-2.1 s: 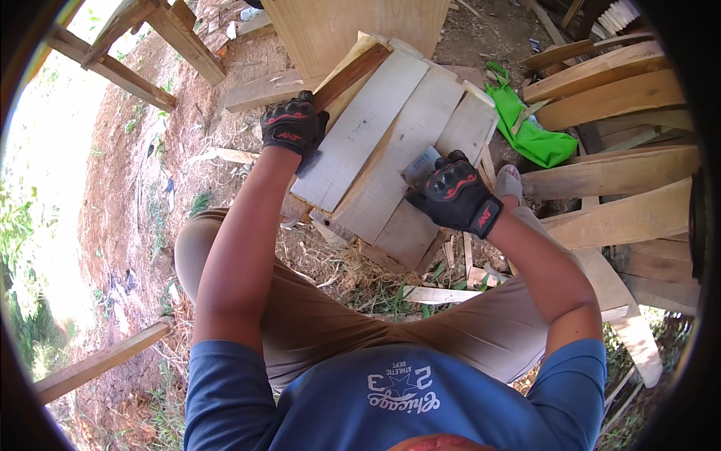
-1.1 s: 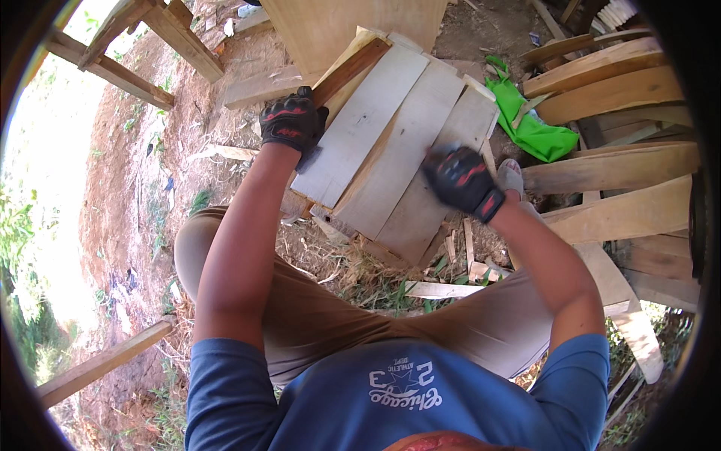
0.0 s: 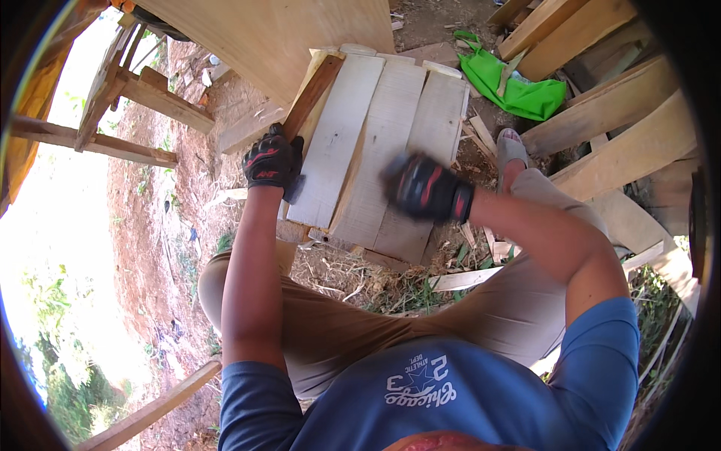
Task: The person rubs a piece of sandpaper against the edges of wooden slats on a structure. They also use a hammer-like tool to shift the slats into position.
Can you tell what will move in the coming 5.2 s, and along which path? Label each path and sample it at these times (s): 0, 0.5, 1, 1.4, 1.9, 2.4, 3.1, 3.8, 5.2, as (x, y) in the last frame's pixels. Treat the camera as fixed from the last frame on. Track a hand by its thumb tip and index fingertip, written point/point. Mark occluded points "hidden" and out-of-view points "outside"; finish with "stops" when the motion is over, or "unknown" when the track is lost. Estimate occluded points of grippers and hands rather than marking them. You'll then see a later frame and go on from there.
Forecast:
small piece of sandpaper: (394, 169) (421, 118) (423, 121) (423, 124) (395, 167) (377, 235) (421, 126) (394, 199) (435, 161)
right hand: (393, 194)/(402, 193) (412, 141)/(415, 139) (417, 140)/(422, 139) (420, 148)/(427, 148) (396, 193)/(404, 192) (389, 241)/(400, 243) (407, 160)/(414, 161) (406, 223)/(405, 218) (438, 188)/(446, 189)

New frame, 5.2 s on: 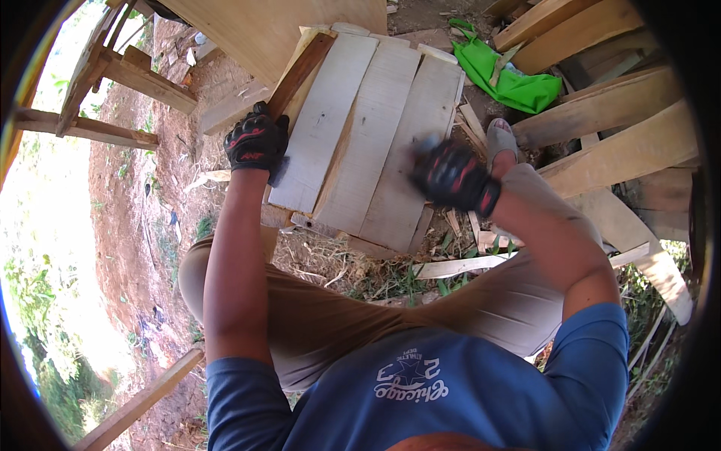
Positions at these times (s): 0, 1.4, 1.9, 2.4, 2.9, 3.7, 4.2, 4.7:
small piece of sandpaper: (425, 147) (424, 160) (395, 226) (407, 180) (433, 140) (434, 122) (431, 93) (431, 86)
right hand: (426, 175)/(435, 176) (423, 192)/(427, 185) (410, 234)/(413, 229) (406, 217)/(419, 213) (428, 174)/(435, 174) (427, 158)/(435, 154) (416, 122)/(418, 121) (431, 99)/(431, 97)

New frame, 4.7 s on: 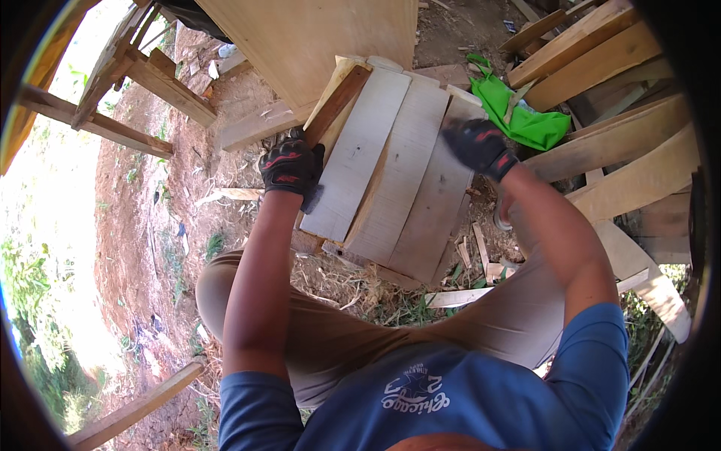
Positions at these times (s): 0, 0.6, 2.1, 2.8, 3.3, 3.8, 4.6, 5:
small piece of sandpaper: (455, 125) hidden (423, 171) (419, 175) (411, 198) (440, 156) (415, 181) (411, 194)
hammer with brown wooden handle: (328, 114) (332, 112) (355, 125) stops
slatted wooden structure: (393, 175) (399, 168) (404, 199) stops
left hand: (319, 145)/(299, 139) (326, 143)/(306, 135) (337, 157)/(319, 143) stops
right hand: (455, 138)/(454, 136) (476, 86)/(471, 93) (430, 182)/(433, 179) (425, 189)/(429, 184) (419, 213)/(428, 214) (435, 184)/(441, 181) (424, 202)/(430, 202) (421, 211)/(426, 206)

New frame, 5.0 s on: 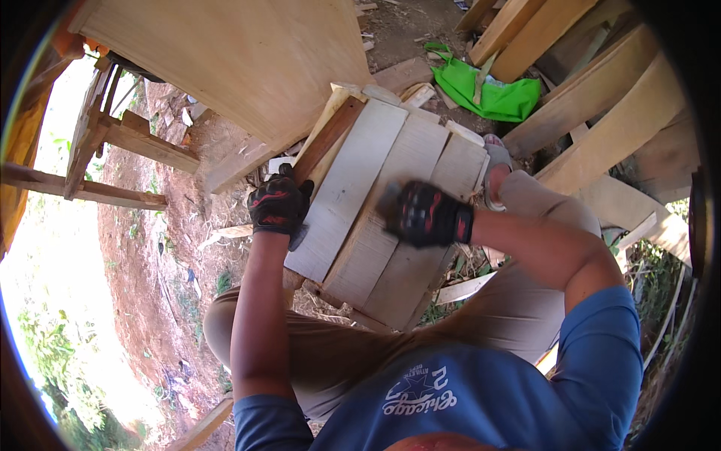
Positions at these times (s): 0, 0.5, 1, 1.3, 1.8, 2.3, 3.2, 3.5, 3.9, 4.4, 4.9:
small piece of sandpaper: (389, 202) (416, 149) (422, 116) (375, 178) (397, 130) (416, 113) (413, 102) (367, 159) (364, 171) (434, 106) (439, 71)
left hand: (310, 182)/(287, 172) (309, 184)/(286, 172) (311, 181)/(288, 169) (308, 182)/(286, 172) (311, 182)/(287, 171) (312, 182)/(288, 170) (312, 182)/(288, 170) (307, 184)/(285, 174) (306, 185)/(284, 174) (312, 183)/(287, 171) (376, 157)/(360, 139)
right hand: (402, 216)/(406, 210) (413, 182)/(417, 176) (412, 146)/(412, 144) (387, 184)/(388, 180) (395, 153)/(395, 150) (400, 144)/(405, 143) (397, 123)/(402, 121) (370, 170)/(375, 165) (369, 185)/(374, 179) (432, 123)/(442, 123) (447, 77)/(447, 76)

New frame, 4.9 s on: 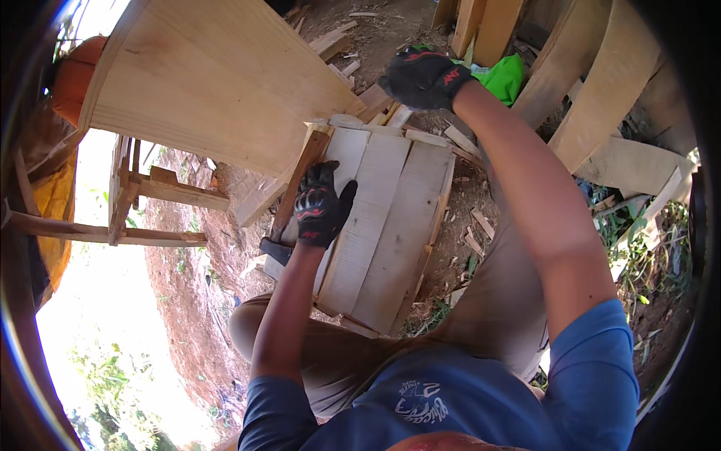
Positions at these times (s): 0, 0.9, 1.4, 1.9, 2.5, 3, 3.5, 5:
small piece of sandpaper: (386, 85) hidden hidden (389, 117) (373, 149) (357, 197) (373, 244) (416, 143)
left hand: (349, 179)/(332, 167) (365, 144)/(351, 143) (356, 113)/(347, 125) (314, 198)/(309, 206) (327, 200)/(321, 203) stops
right hand: (394, 88)/(397, 86) (408, 82)/(404, 77) (396, 91)/(394, 86) (390, 136)/(399, 132) (375, 172)/(378, 166) (372, 212)/(373, 207) (384, 246)/(392, 241) (412, 175)/(413, 167)

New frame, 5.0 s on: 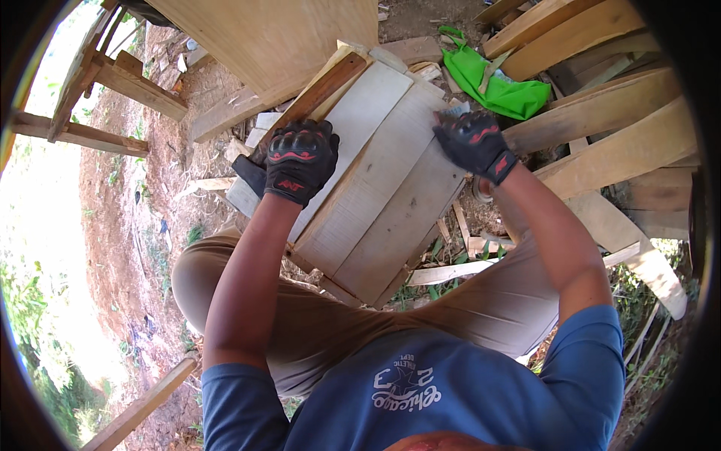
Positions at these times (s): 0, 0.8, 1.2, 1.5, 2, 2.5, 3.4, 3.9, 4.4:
small piece of sandpaper: (453, 114) (444, 126) (443, 127) (456, 108) (408, 151) (393, 168) (416, 97) (419, 117) (394, 169)
right hand: (436, 143)/(438, 136) (437, 160)/(439, 152) (435, 155)/(434, 149) (438, 136)/(441, 133) (420, 165)/(422, 161) (409, 183)/(411, 179) (402, 129)/(410, 129) (411, 144)/(415, 139) (410, 178)/(417, 175)

